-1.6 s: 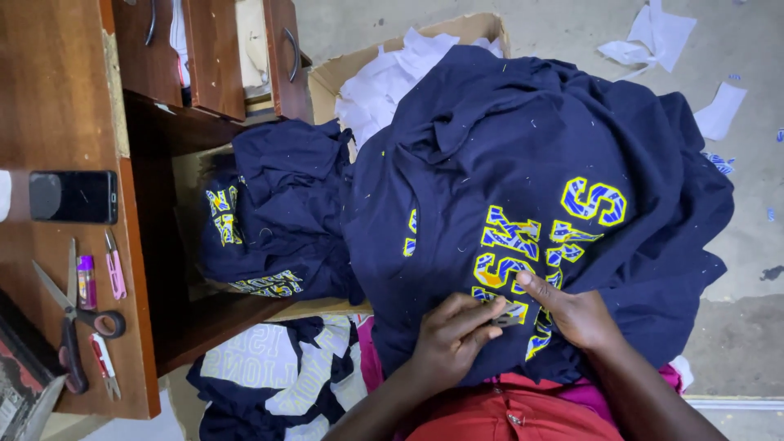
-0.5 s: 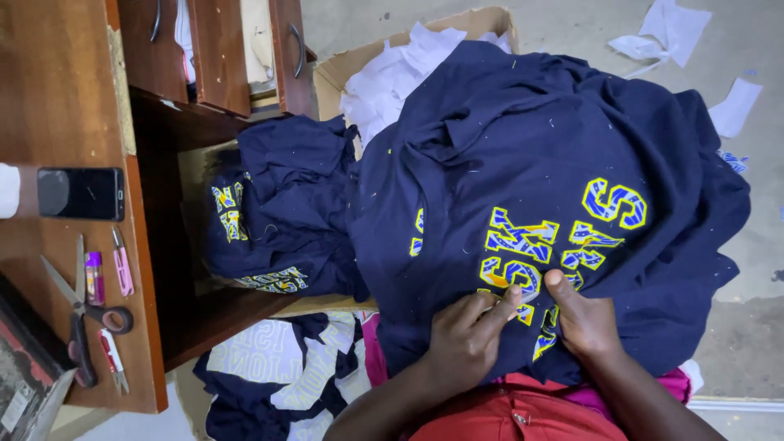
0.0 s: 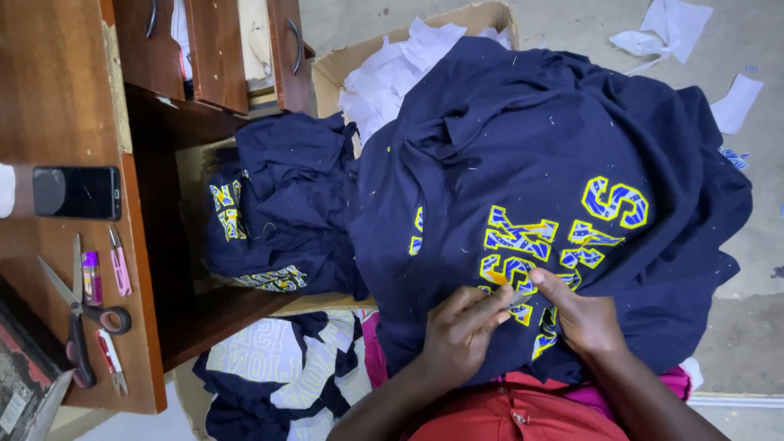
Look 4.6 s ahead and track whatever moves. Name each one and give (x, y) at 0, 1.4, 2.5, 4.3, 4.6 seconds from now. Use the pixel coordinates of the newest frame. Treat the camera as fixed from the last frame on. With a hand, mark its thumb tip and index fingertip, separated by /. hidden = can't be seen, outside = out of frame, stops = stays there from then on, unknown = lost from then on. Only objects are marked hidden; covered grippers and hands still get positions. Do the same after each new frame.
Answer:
navy ISK LIONS T-shirt: (533, 217) (529, 213) (533, 216) hidden (470, 232)
black and silver thread snips: (511, 301) (471, 315) (472, 308) (91, 369) (122, 356)
left hand: (503, 310)/(508, 289) (471, 320)/(467, 303) (470, 315)/(465, 293) (121, 356)/(98, 348) (93, 335)/(85, 326)
right hand: (532, 270)/(538, 257) (568, 302)/(539, 283) (557, 323)/(546, 311) unknown

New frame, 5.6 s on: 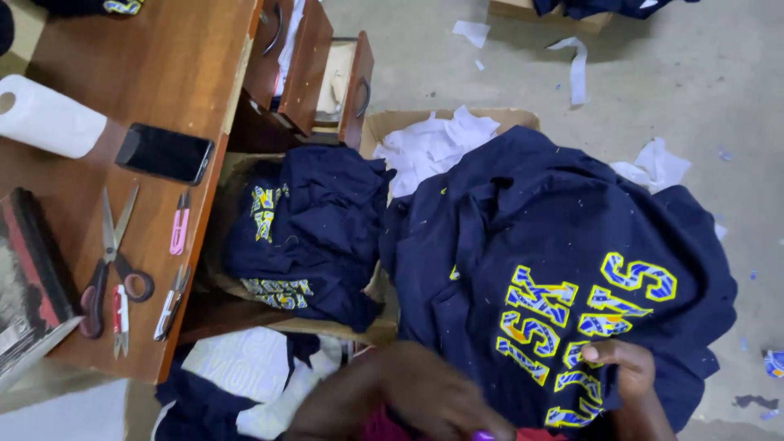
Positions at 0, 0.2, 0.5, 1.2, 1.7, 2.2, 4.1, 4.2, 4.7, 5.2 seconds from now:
navy ISK LIONS T-shirt: (551, 276) (565, 273) (543, 271) (587, 261) (613, 270) (613, 270) (533, 277) (532, 275) hidden hidden
purple lighter: (485, 435) (442, 196) (568, 225) (567, 315) (562, 324) (549, 320) (463, 290) (404, 263) (162, 262) (156, 301)
left hand: outside (448, 191)/(451, 184) (573, 243)/(579, 248) (576, 330)/(571, 340) (569, 327)/(568, 329) (561, 330)/(561, 322) (480, 302)/(477, 305) (429, 261)/(412, 262) (167, 271)/(133, 255) (193, 291)/(168, 272)
right hand: (588, 347)/(575, 323) (571, 351)/(566, 340) (562, 368)/(543, 355) (625, 255)/(619, 240) (723, 237)/(712, 236) (748, 273)/(770, 267) (590, 304)/(578, 282) (601, 306)/(592, 282) unknown

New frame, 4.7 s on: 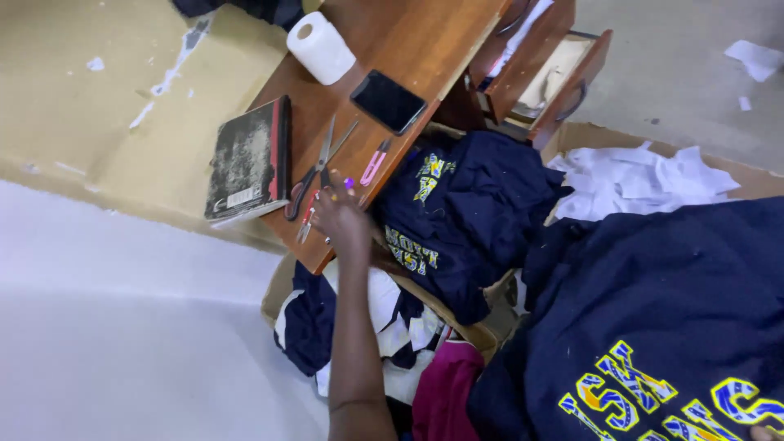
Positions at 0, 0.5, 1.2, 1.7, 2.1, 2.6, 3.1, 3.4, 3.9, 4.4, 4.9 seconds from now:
navy ISK LIONS T-shirt: hidden hidden (706, 381) (722, 375) (718, 373) (720, 374) (715, 371) (712, 369) (720, 370) stops
black and silver thread snips: hidden hidden (489, 248) outside outside outside outside outside outside stops
purple lighter: (348, 187) (330, 215) stops
left hand: (349, 196)/(334, 175) (360, 220)/(350, 198) (443, 245)/(442, 226) (714, 417)/(745, 400) (718, 398)/(745, 381) (720, 400)/(751, 388) (724, 407)/(748, 392) (721, 399)/(751, 388) (717, 401)/(746, 393) (714, 397)/(748, 390) (720, 404)/(755, 390)

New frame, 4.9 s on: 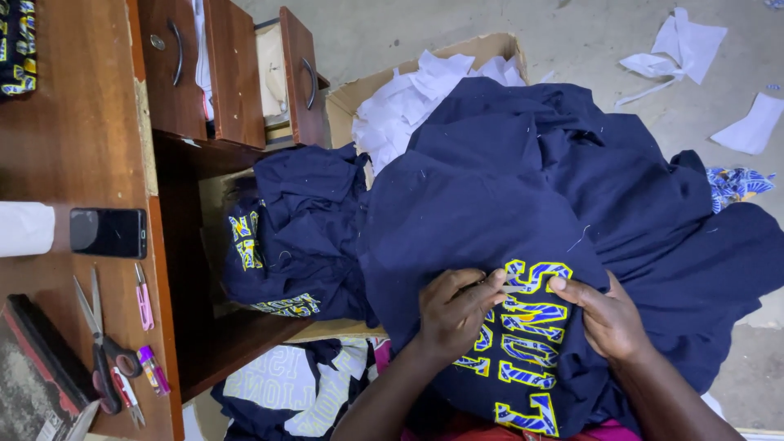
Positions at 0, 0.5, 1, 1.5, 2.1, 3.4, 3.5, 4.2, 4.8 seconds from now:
navy ISK LIONS T-shirt: (500, 249) (498, 248) (498, 248) (504, 244) (507, 251) (512, 265) stops
black and silver thread snips: (503, 289) (504, 284) (507, 280) (529, 282) (534, 293) (551, 326) (553, 325) (551, 326) (550, 332)
left hand: (503, 290)/(499, 274) (497, 286)/(505, 278) (501, 282)/(503, 270) (523, 289)/(527, 272) (533, 299)/(548, 289) (547, 327)/(551, 314) (547, 326)/(555, 316) (544, 326)/(545, 311) (544, 334)/(544, 315)
right hand: (551, 282)/(537, 261) (553, 282)/(539, 260) (551, 283)/(541, 262) (571, 267)/(555, 268) (570, 272)/(566, 282) (579, 313)/(578, 290) (580, 312)/(580, 288) (590, 305)/(581, 285) (577, 336)/(571, 310)

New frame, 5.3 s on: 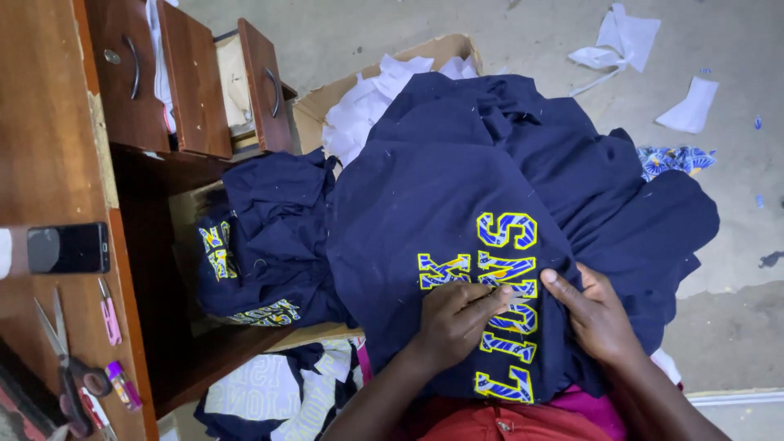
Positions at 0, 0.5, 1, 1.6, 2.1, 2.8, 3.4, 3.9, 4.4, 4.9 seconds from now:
navy ISK LIONS T-shirt: (466, 238) (458, 241) (454, 252) (465, 237) (469, 229) stops
black and silver thread snips: (505, 299) (478, 387) (469, 330) (510, 329) (520, 325) (519, 315) (504, 312) (508, 323) (507, 322) (510, 312)
left hand: (503, 303)/(508, 291) (511, 398)/(534, 384) (486, 342)/(467, 291) (505, 331)/(510, 314) (516, 327)/(519, 308) (510, 322)/(518, 304) (499, 316)/(502, 293) (498, 328)/(505, 308) (498, 323)/(503, 302) (498, 317)/(508, 302)
right hand: (545, 274)/(527, 263) (560, 262)/(533, 253) (518, 303)/(510, 290) (533, 264)/(514, 250) (533, 257)/(513, 248) (542, 257)/(522, 246) (554, 268)/(529, 255) (534, 277)/(513, 272) stops

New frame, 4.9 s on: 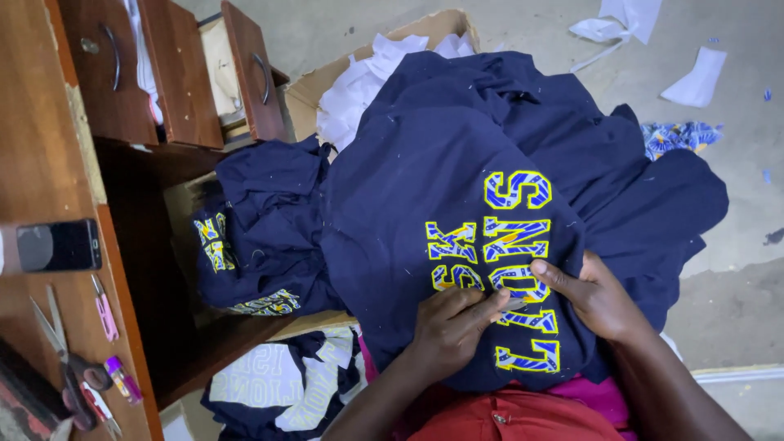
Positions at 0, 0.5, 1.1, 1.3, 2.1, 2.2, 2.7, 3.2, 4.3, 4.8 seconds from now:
navy ISK LIONS T-shirt: (469, 217) (467, 226) (462, 226) (466, 224) (431, 233) (431, 233) (444, 235) (452, 235) stops
black and silver thread snips: (506, 305) (507, 323) (527, 338) (526, 336) (460, 340) (468, 342) (497, 373) (514, 377) (472, 331) (489, 369)
left hand: (494, 310)/(504, 295) (500, 328)/(500, 303) (516, 343)/(525, 330) (514, 344)/(520, 324) (463, 352)/(455, 323) (468, 352)/(461, 324) (493, 375)/(489, 359) (507, 378)/(506, 363) (475, 343)/(469, 319) (484, 381)/(479, 363)
right hand: (532, 267)/(511, 257) (549, 335)/(562, 318) (551, 318)/(564, 315) (551, 313)/(560, 309) (527, 350)/(553, 296) (511, 351)/(524, 305) (560, 333)/(557, 302) (549, 331)/(562, 317) (518, 335)/(504, 327) (521, 341)/(518, 341)

